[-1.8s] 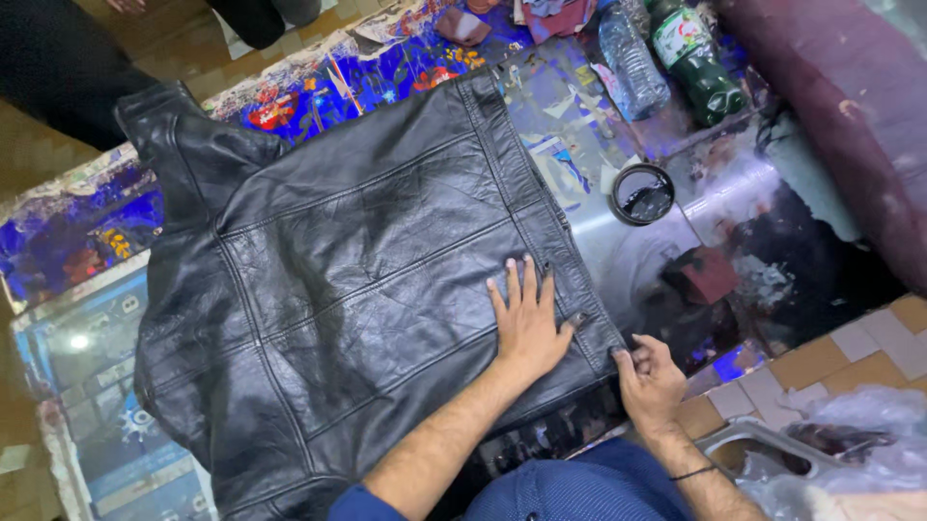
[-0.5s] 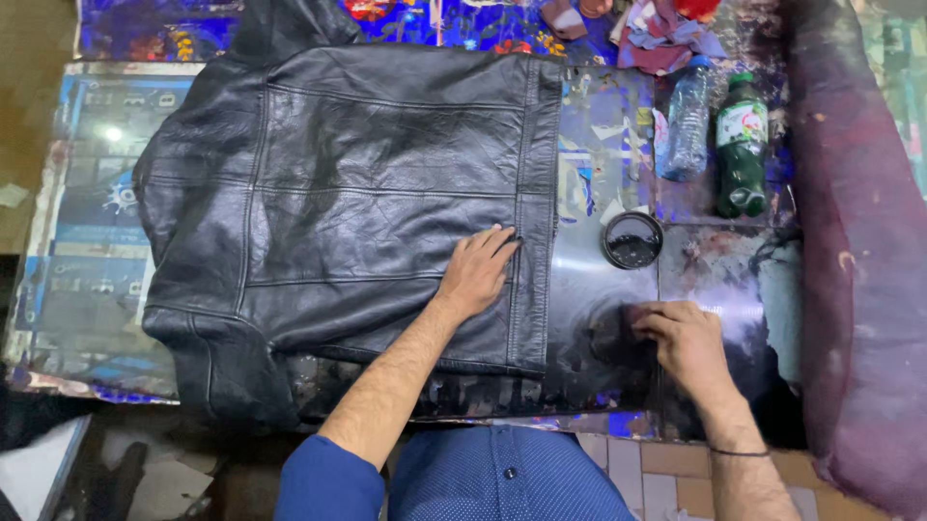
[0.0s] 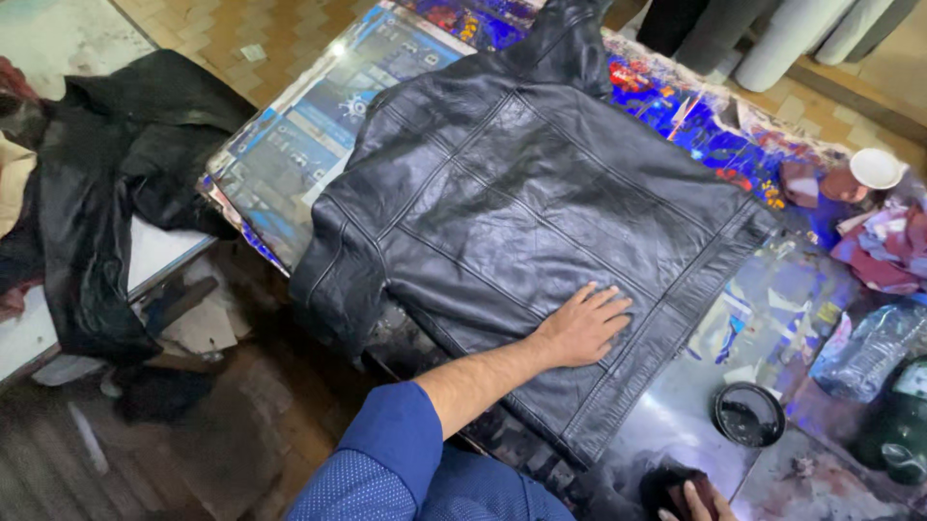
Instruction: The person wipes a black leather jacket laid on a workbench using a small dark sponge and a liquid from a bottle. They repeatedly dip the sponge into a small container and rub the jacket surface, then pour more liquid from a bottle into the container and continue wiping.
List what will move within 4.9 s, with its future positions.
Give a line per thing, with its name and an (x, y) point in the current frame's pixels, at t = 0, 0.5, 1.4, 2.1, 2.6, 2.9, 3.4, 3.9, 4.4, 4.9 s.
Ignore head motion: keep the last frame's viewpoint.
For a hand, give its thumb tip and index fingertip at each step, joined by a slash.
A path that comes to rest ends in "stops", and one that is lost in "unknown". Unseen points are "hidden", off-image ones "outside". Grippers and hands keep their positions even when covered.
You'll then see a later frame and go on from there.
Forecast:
small dark maroon sponge: (681, 488) (719, 402) (665, 331) (686, 303) (660, 332) (657, 338) (603, 390) (653, 386) (584, 436) (594, 419)
left hand: (609, 345)/(626, 319) (603, 342)/(624, 320) (610, 343)/(630, 320) (606, 344)/(623, 314) (597, 334)/(613, 318) (554, 373)/(574, 347) (559, 379)/(579, 350) (558, 386)/(583, 365) (545, 415)/(579, 374) (548, 417)/(583, 382)
right hand: (677, 481)/(678, 450) (714, 420)/(737, 396) (691, 346)/(672, 337) (687, 322)/(672, 310) (670, 362)/(651, 342) (658, 374)/(640, 353) (625, 416)/(604, 391) (643, 422)/(635, 397) (601, 461)/(581, 446) (601, 458)/(586, 447)

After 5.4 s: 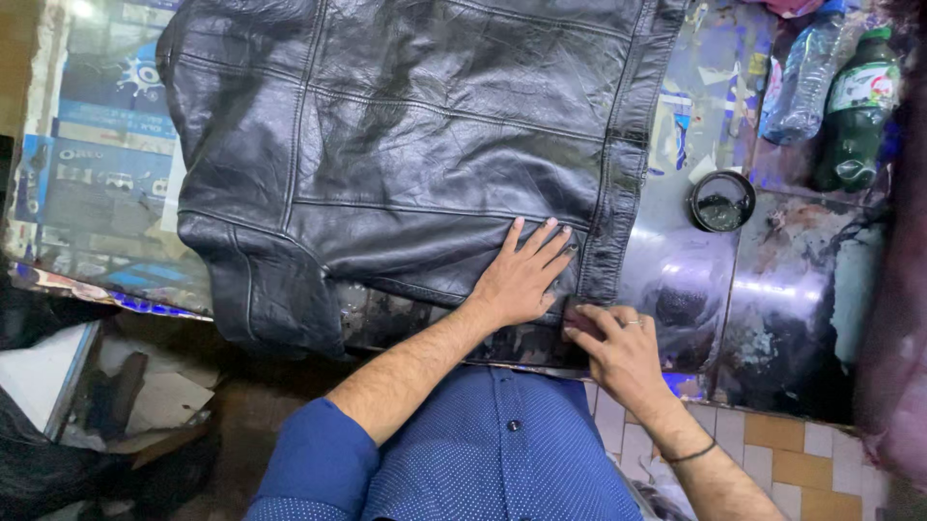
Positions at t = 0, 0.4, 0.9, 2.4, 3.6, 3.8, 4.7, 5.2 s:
small dark maroon sponge: (581, 320) (607, 302) (625, 307) (603, 246) (631, 154) (621, 135) (604, 127) (610, 208)
left hand: (551, 299)/(568, 252) (552, 298)/(570, 251) (548, 300)/(565, 254) (525, 304)/(542, 261) (527, 298)/(543, 258) (540, 244)/(546, 203) (559, 201)/(575, 157) (568, 201)/(583, 157)
right hand: (600, 336)/(580, 321) (610, 327)/(593, 312) (617, 331)/(619, 314) (596, 268)/(588, 251) (623, 181)/(619, 157) (610, 163)/(609, 141) (610, 140)/(603, 132) (611, 227)/(603, 216)

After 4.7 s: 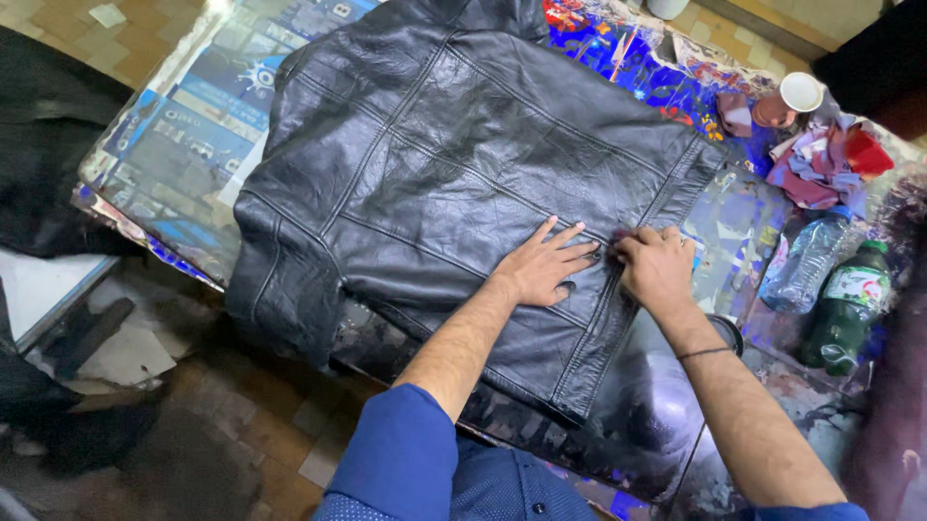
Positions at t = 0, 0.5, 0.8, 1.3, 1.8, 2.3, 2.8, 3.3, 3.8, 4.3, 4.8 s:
small dark maroon sponge: (624, 243) (610, 315) (637, 267) (608, 334) (606, 340) (677, 270) (634, 283) (584, 327) (577, 281) (619, 269) (737, 383)
left hand: (566, 294)/(591, 260) (574, 297)/(598, 263) (578, 305)/(600, 269) (588, 315)/(608, 280) (593, 319)/(614, 283) (589, 284)/(601, 253) (575, 278)/(600, 244) (560, 282)/(588, 256) (551, 274)/(577, 246) (539, 274)/(568, 241) (536, 272)/(564, 249)
right hand: (626, 256)/(622, 247) (606, 333)/(602, 320) (636, 282)/(624, 268) (615, 357)/(599, 342) (611, 360)/(605, 340) (657, 285)/(651, 271) (631, 302)/(617, 284) (584, 349)/(576, 330) (593, 299)/(588, 283) (615, 284)/(614, 268) (711, 384)/(736, 371)

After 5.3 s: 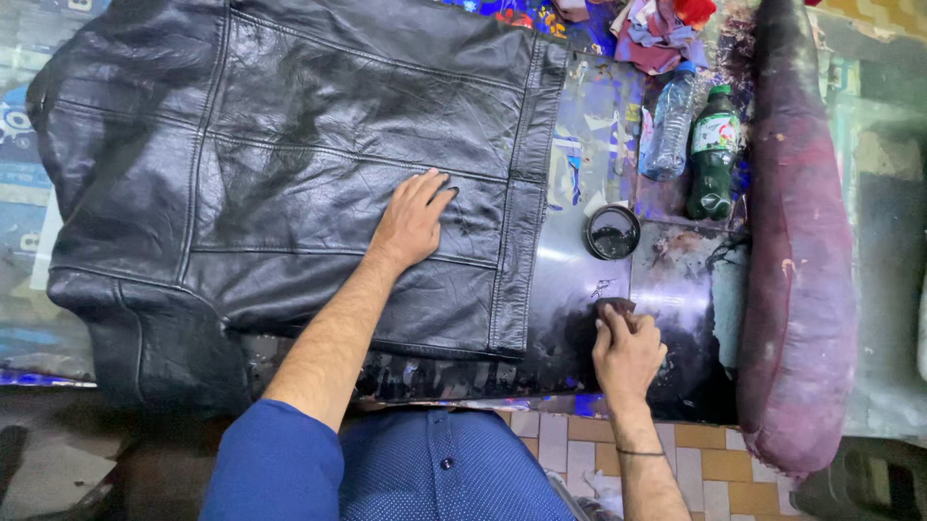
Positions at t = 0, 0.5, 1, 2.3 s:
small dark maroon sponge: (614, 311) (616, 328) (602, 332) (481, 263)
left hand: (434, 218)/(451, 191) (420, 230)/(431, 199) (324, 339)/(338, 323) (395, 282)/(417, 235)
right hand: (604, 322)/(609, 309) (605, 337)/(603, 321) (593, 340)/(612, 318) (476, 280)/(471, 262)

